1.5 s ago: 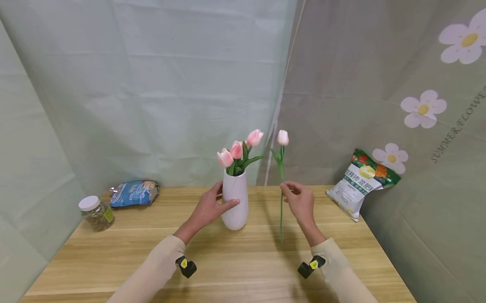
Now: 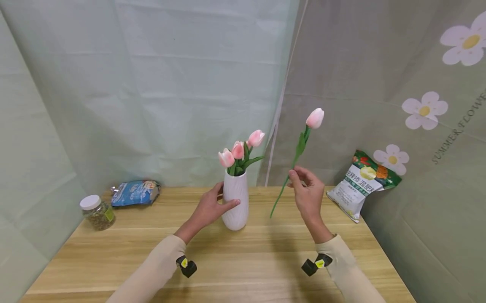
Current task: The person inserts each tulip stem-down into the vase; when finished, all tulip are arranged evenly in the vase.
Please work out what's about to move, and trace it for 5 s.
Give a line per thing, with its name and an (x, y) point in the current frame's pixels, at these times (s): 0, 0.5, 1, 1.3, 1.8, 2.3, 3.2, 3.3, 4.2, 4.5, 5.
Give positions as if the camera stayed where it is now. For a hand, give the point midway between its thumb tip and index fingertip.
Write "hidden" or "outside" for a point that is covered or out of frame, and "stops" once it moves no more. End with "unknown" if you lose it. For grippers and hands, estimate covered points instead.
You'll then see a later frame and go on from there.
pink tulip with green stem: (296, 157) (299, 150) (305, 142) (310, 134) (311, 125) (303, 124) (272, 138) (271, 140) (255, 159) stops
right hand: (284, 171) (285, 161) (288, 153) (290, 145) (289, 136) (281, 135) (256, 149) (254, 151) (241, 167) (239, 169) (243, 162)

